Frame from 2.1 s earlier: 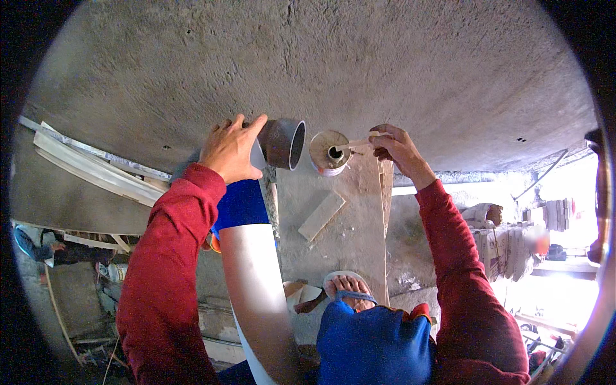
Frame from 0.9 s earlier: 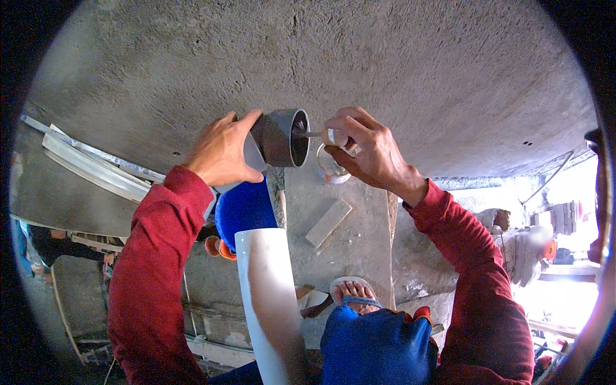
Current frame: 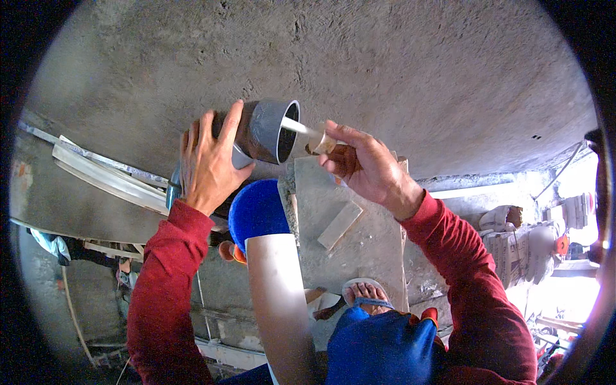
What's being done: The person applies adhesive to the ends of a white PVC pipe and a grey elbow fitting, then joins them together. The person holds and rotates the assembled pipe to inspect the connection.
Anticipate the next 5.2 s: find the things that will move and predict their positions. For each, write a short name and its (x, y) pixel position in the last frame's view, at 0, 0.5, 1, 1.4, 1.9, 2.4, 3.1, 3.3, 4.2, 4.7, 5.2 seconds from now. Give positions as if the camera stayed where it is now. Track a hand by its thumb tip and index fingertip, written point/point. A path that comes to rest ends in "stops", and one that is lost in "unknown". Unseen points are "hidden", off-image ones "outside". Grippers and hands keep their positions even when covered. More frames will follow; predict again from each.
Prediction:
grey PVC elbow fitting: (244, 134) (240, 134) (236, 136) (231, 135) (225, 147) (223, 151) (223, 152) (236, 157) (285, 159) (275, 181) (249, 173)
white cap with glue applicator: (319, 142) (325, 113) (309, 141) (309, 133) (350, 125) (349, 166) (373, 175) (356, 159) (393, 159) (332, 107) (319, 118)
left hand: (243, 163)/(238, 101) (238, 164)/(234, 102) (235, 163)/(229, 102) (236, 164)/(222, 104) (227, 170)/(216, 114) (226, 175)/(214, 121) (230, 175)/(217, 120) (239, 181)/(229, 124) (284, 185)/(284, 130) (281, 204)/(289, 155) (258, 198)/(258, 136)
right hand: (334, 126)/(323, 134) (322, 132)/(324, 106) (311, 147)/(305, 132) (321, 119)/(309, 126) (347, 141)/(340, 118) (352, 172)/(344, 161) (370, 183)/(366, 166) (356, 167)/(351, 150) (395, 149)/(389, 149) (334, 124)/(336, 93) (326, 137)/(319, 106)

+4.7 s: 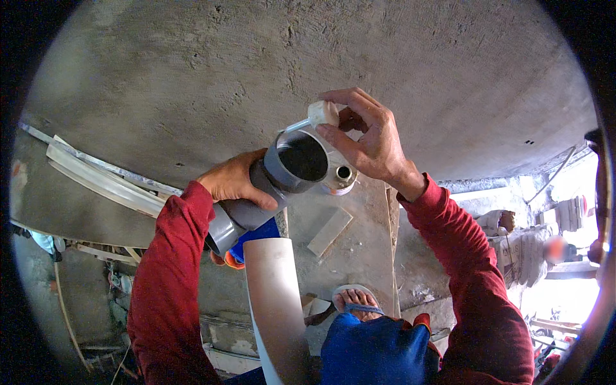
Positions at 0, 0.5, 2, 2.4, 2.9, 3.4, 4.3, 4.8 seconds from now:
grey PVC elbow fitting: (265, 188) (239, 179) (177, 139) (172, 145) (176, 144) (184, 148) (199, 155) (202, 153)
white cap with glue applicator: (321, 115) (308, 126) (256, 147) (256, 158) (256, 161) (266, 112) (258, 119) (255, 135)
left hand: (271, 211)/(279, 161) (247, 204)/(249, 142) (201, 150)/(161, 119) (193, 152)/(154, 127) (195, 159)/(160, 121) (202, 171)/(173, 117) (214, 185)/(186, 126) (212, 184)/(188, 125)
right hand: (324, 132)/(326, 101) (314, 146)/(308, 114) (264, 165)/(261, 128) (257, 163)/(256, 145) (261, 180)/(256, 143) (273, 133)/(266, 98) (274, 139)/(255, 117) (264, 153)/(243, 132)

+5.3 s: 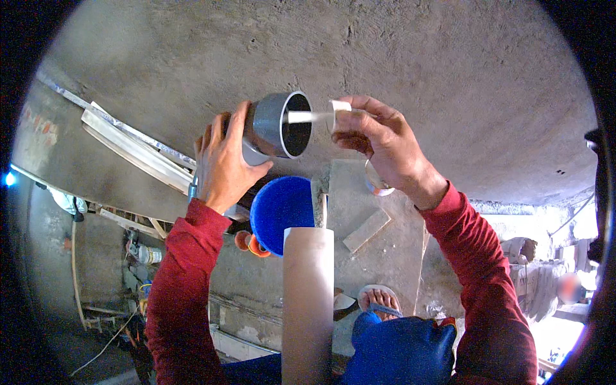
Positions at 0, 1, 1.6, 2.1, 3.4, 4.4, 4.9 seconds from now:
grey PVC elbow fitting: (253, 133) (239, 149) (240, 152) (256, 152) (266, 132) (257, 129) (251, 127)
white cap with glue applicator: (337, 116) (401, 189) (408, 203) (398, 164) (338, 120) (336, 132) (326, 118)
PVC glue can with orange label: (379, 181) (387, 180) (394, 184) (384, 180) stops
left hand: (262, 161)/(244, 101) (246, 171)/(232, 115) (249, 173)/(232, 118) (265, 176)/(249, 121) (281, 158)/(259, 102) (269, 154)/(249, 98) (270, 152)/(241, 98)
right hand: (351, 115)/(336, 106) (396, 197)/(395, 180) (405, 211)/(407, 193) (396, 170)/(392, 151) (342, 132)/(341, 112) (339, 143)/(338, 123) (343, 111)/(325, 113)

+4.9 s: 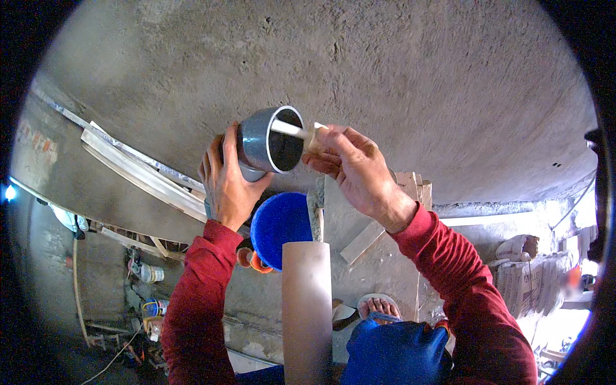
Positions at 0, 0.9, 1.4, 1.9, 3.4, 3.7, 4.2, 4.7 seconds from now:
grey PVC elbow fitting: (245, 149) (243, 152) (243, 151) (241, 155) (239, 191) (238, 193) (232, 193) (229, 191)
white cap with glue applicator: (314, 138) (305, 152) (320, 133) (315, 133) (389, 174) (383, 189) (405, 215) (386, 180)
PVC glue can with orange label: (370, 193) (370, 193) (370, 193) (370, 193) (370, 193) (370, 193) (384, 198) (369, 182)
left hand: (264, 171)/(234, 122) (254, 178)/(229, 125) (259, 173)/(230, 124) (252, 177)/(226, 127) (252, 207)/(236, 167) (252, 208)/(232, 160) (247, 206)/(224, 159) (237, 201)/(223, 165)
right hand: (328, 131)/(313, 133) (309, 164)/(297, 139) (335, 125)/(321, 122) (317, 148)/(307, 118) (387, 180)/(381, 163) (385, 197)/(378, 182) (404, 224)/(405, 207) (384, 182)/(380, 165)

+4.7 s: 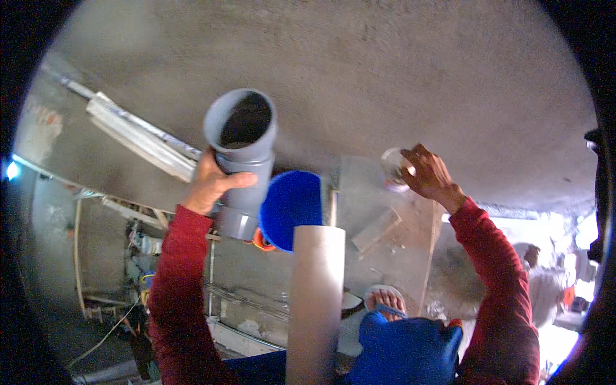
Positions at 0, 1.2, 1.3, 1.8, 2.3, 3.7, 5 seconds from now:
grey PVC elbow fitting: (243, 166) (282, 175) (283, 178) (277, 182) (264, 141) (244, 122) (239, 156)
white cap with glue applicator: (408, 169) (366, 91) (332, 102) (315, 114) (336, 123) (357, 132) (402, 173)
left hand: (252, 177)/(237, 137) (290, 198)/(293, 139) (288, 204)/(295, 147) (282, 210)/(292, 150) (276, 167)/(259, 100) (254, 148)/(231, 91) (263, 166)/(220, 112)
right hand: (406, 171)/(403, 153) (375, 108)/(362, 76) (341, 114)/(318, 83) (333, 126)/(306, 100) (336, 126)/(330, 115) (361, 146)/(356, 118) (375, 162)/(375, 128)

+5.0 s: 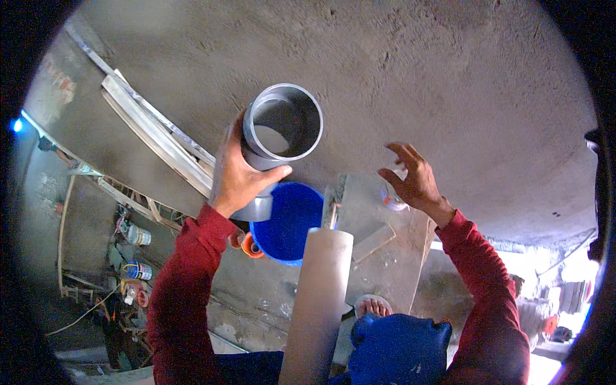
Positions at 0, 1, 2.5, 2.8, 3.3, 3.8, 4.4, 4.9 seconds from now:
grey PVC elbow fitting: (268, 154) (368, 90) hidden hidden hidden hidden hidden hidden
left hand: (287, 167)/(257, 111) (329, 330)/(323, 301) unknown
right hand: (381, 178)/(385, 149) (380, 96)/(366, 67) unknown

